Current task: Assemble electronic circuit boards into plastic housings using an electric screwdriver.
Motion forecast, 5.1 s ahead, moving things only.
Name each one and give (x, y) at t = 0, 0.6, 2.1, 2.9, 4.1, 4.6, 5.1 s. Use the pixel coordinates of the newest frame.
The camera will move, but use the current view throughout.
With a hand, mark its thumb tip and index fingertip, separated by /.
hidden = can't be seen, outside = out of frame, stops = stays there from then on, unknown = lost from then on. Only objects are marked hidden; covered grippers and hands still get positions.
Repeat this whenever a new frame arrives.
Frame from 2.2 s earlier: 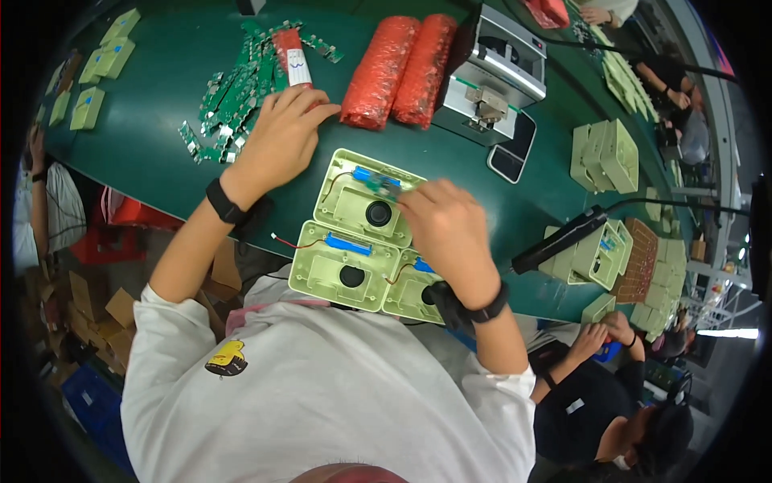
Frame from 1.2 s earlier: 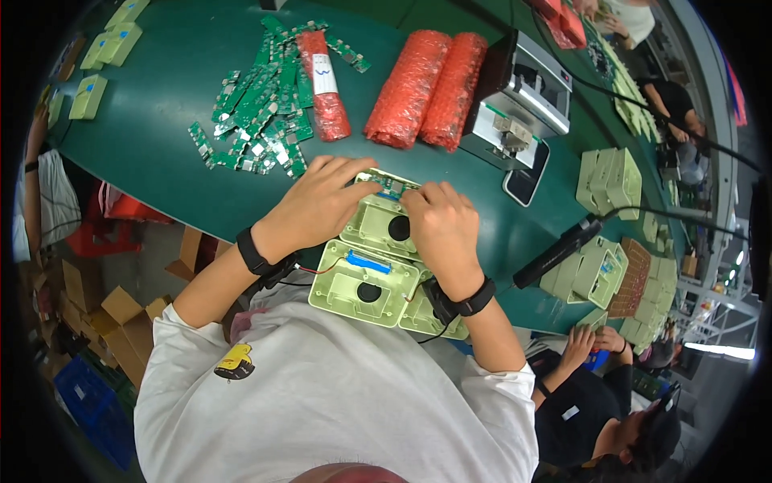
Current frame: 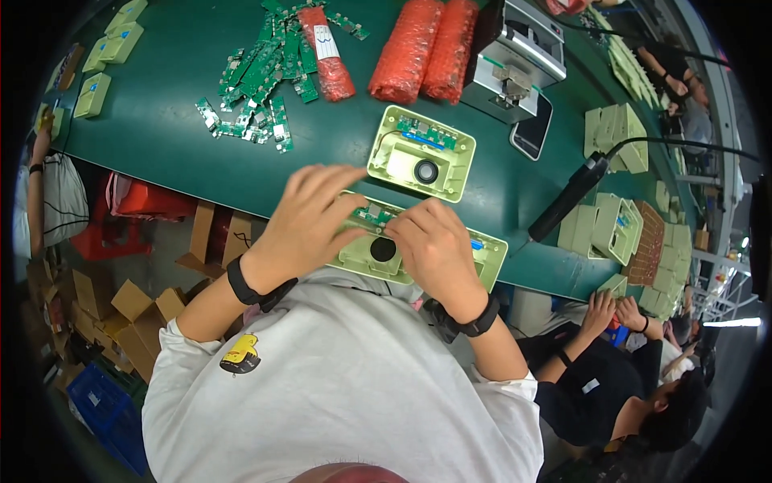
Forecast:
green circuit board: (375, 215) (376, 212) (386, 203) stops
green circuit board: hidden hidden (460, 262) (462, 232) stops
black electric screwdriver: (568, 197) (568, 197) (568, 197) (568, 197) (600, 95) (597, 97) (553, 118)
left hand: (356, 229)/(361, 207) (340, 233)/(349, 217) (432, 269)/(435, 253) (414, 290)/(437, 235) (391, 194)/(425, 140) stops
right hand: (392, 237)/(392, 230) (398, 229)/(398, 226) (462, 280)/(461, 271) (490, 234)/(505, 224) (572, 65)/(570, 67) (575, 75)/(570, 78) (510, 112)/(513, 102)

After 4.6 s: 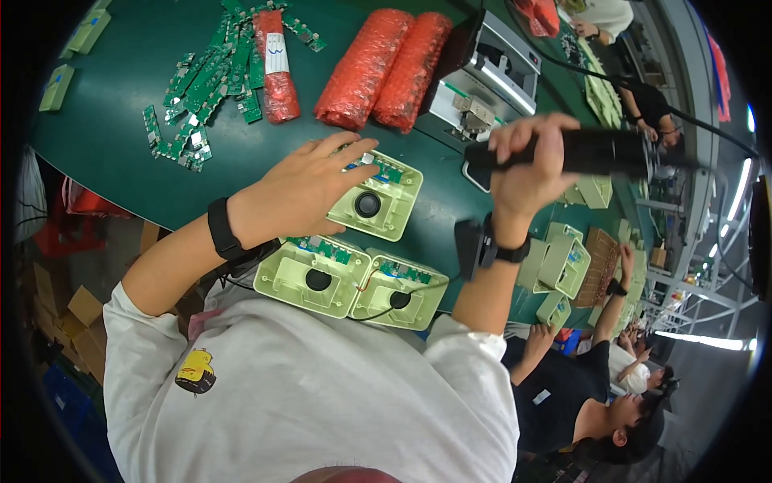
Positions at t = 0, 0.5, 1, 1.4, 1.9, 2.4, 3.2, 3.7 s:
light green plastic housing: (375, 197) (375, 197) (375, 197) (366, 189) (363, 188) (357, 190) (369, 183) (369, 183)
black electric screwdriver: (567, 152) (509, 178) (499, 177) (585, 170) (499, 144) (438, 125) (580, 142) (445, 328)
left hand: (332, 223)/(374, 170) (333, 221)/(372, 169) (332, 222)/(371, 168) (312, 218)/(356, 136) (318, 221)/(352, 126) (320, 221)/(352, 127) (321, 234)/(335, 225) (331, 227)/(331, 222)
right hand: (548, 125)/(540, 124) (461, 168)/(469, 149) (451, 170)/(461, 151) (562, 137)/(557, 129) (458, 132)/(465, 114) (375, 123)/(399, 109) (562, 100)/(562, 101) (406, 355)/(423, 288)

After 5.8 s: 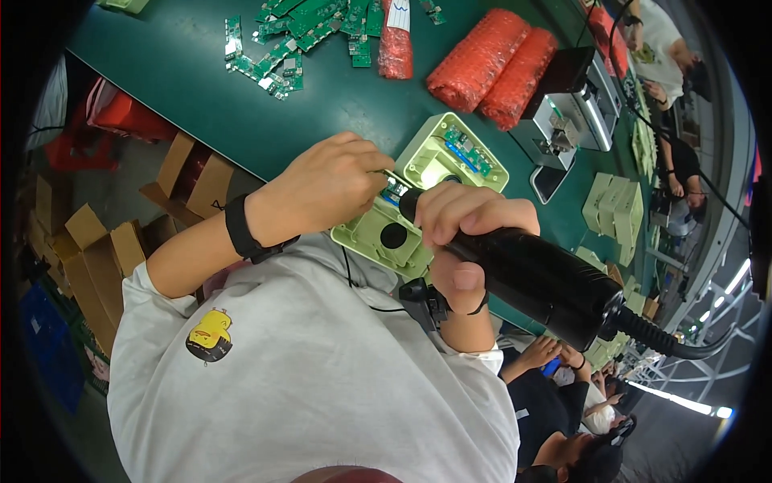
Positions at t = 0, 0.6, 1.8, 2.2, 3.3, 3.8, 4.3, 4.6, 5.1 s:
light green plastic housing: (452, 159) (452, 159) (452, 159) (452, 159) (452, 159) (452, 159) (452, 159) (453, 162) (468, 179)
light green plastic housing: (384, 232) (384, 232) (384, 232) (384, 232) (384, 232) (384, 232) (384, 232) (400, 236) (426, 258)
light green plastic housing: (462, 277) (462, 277) (462, 277) (462, 277) (462, 277) (462, 277) (462, 277) (470, 277) (494, 295)
green circuit board: (467, 151) (467, 151) (467, 151) (467, 151) (467, 151) (467, 151) (467, 151) (467, 151) (483, 176)
green circuit board: (473, 255) (473, 255) (473, 255) (473, 255) (473, 255) (473, 255) (473, 255) (480, 257) (504, 274)
black electric screwdriver: (513, 268) (489, 253) (566, 337) (556, 329) (588, 331) (580, 336) (585, 335) (590, 367) (561, 414)
left hand: (367, 196)/(370, 189) (369, 191)/(379, 182) (395, 283)/(436, 256) (404, 291)/(435, 256) (407, 286)/(438, 242) (407, 282)/(440, 239) (416, 246)/(442, 230) (428, 224)/(434, 221) (455, 238)/(455, 240)
right hand: (444, 295)/(470, 219) (434, 281)/(458, 211) (513, 357)/(529, 309) (504, 346)/(518, 302) (566, 340)/(568, 309) (551, 330)/(552, 302) (549, 320)/(549, 295) (564, 366)/(565, 336) (541, 411)/(544, 388)

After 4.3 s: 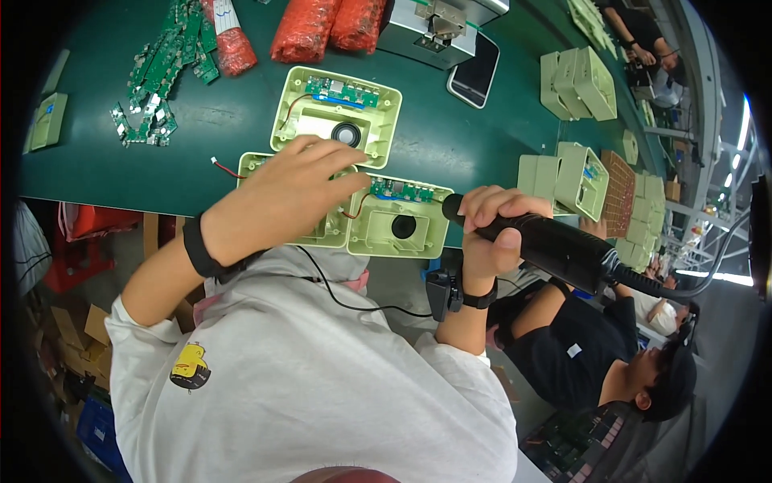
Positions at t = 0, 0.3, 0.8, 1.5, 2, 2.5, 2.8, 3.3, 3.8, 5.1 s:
light green plastic housing: (337, 116) (338, 112) (366, 121) (495, 149) (536, 163) stops
light green plastic housing: (283, 196) (296, 209) (342, 219) (492, 228) (526, 215) stops
light green plastic housing: (399, 217) (403, 221) (455, 232) (549, 224) (568, 214) stops
green circuit board: (343, 92) (345, 94) (377, 109) (503, 144) hidden hidden hidden hidden hidden hidden
green circuit board: (402, 191) (408, 195) (455, 204) (551, 205) hidden hidden hidden hidden hidden hidden
black electric screwdriver: (533, 240) (566, 275) (569, 341) (562, 360) (541, 212) (534, 141) stops
light green plastic housing: hidden hidden hidden hidden hidden (55, 117) (55, 129) (59, 134) (58, 148) (375, 222)
green circuit board: hidden hidden hidden hidden hidden hidden hidden hidden (243, 82) (415, 161)
left hand: (338, 212)/(357, 185) (343, 185)/(349, 180) (382, 186)/(384, 189) (523, 204)/(523, 204) (515, 155)/(527, 144) unknown
right hand: (508, 237)/(507, 205) (564, 292)/(555, 250) (571, 350)/(568, 320) (556, 360)/(552, 342) (543, 195)/(535, 186) (506, 127)/(553, 135) (299, 116)/(314, 59) (211, 103)/(210, 74) (270, 127)/(270, 94) (428, 171)/(427, 164)

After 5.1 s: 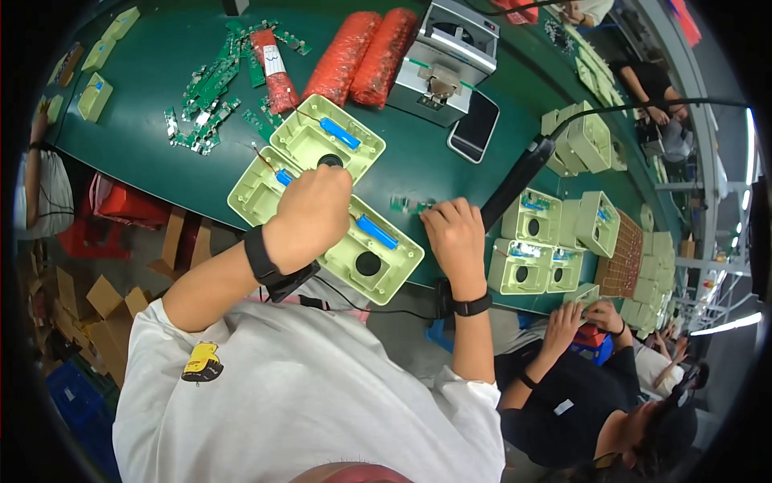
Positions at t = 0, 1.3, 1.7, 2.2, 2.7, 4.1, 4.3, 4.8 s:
light green plastic housing: (327, 140) (369, 146) stops
light green plastic housing: (265, 191) (327, 210) stops
light green plastic housing: (369, 252) (434, 228) stops
green circuit board: (413, 205) (366, 127) (365, 125) (377, 127) stops
green circuit board: (257, 123) (257, 123) (257, 123) (250, 132) (328, 181) (331, 188) stops
green circuit board: (271, 112) (271, 112) (271, 112) (271, 112) (271, 112) (278, 133) (291, 139) (434, 247)
left hand: (328, 204)/(328, 200) (334, 148)/(348, 135) (309, 145)/(329, 125) (253, 153)/(258, 141) (324, 208)/(341, 184) (263, 130)/(272, 120) (274, 152)/(275, 143) (415, 263)/(421, 238)
right hand: (428, 218)/(427, 212) (388, 146)/(391, 145) (393, 142)/(398, 139) (328, 186)/(330, 170) (344, 216)/(344, 204) (375, 207)/(379, 202) (386, 229)/(391, 215) (428, 268)/(433, 256)

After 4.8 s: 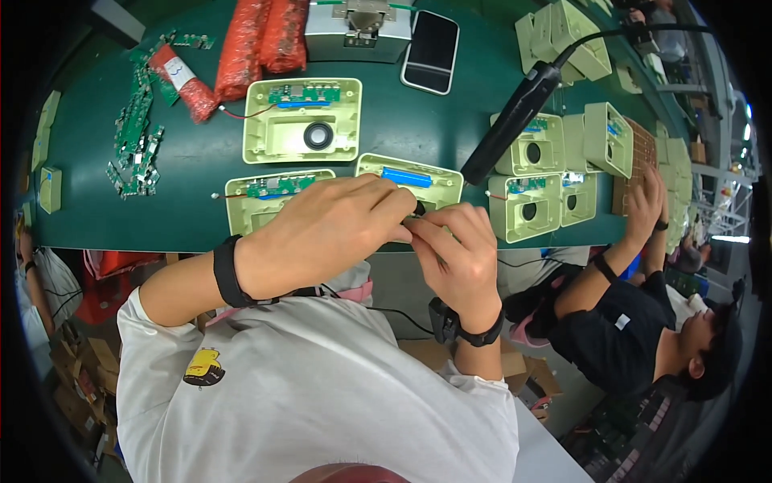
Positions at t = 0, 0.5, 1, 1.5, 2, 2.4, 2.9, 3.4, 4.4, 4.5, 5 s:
black electric screwdriver: (511, 123) (511, 123) (511, 123) outside outside (413, 9) (412, 14) outside (306, 3) outside outside
green circuit board: (411, 215) (399, 172) (407, 172) stops
left hand: (392, 240)/(391, 209) (359, 239)/(373, 183) (350, 210)/(367, 147) (284, 168)/(297, 105) (288, 170)/(298, 102) (288, 169)/(297, 102) (286, 172)/(295, 95) (280, 170)/(281, 72) (287, 169)/(283, 70) (286, 171)/(284, 73) (279, 183)/(285, 91)
right hand: (413, 237)/(413, 224) (426, 191)/(419, 186) (505, 133)/(535, 126) outside outside (351, 13)/(368, 25) (342, 20)/(362, 32) outside (239, 40)/(275, 37) outside outside

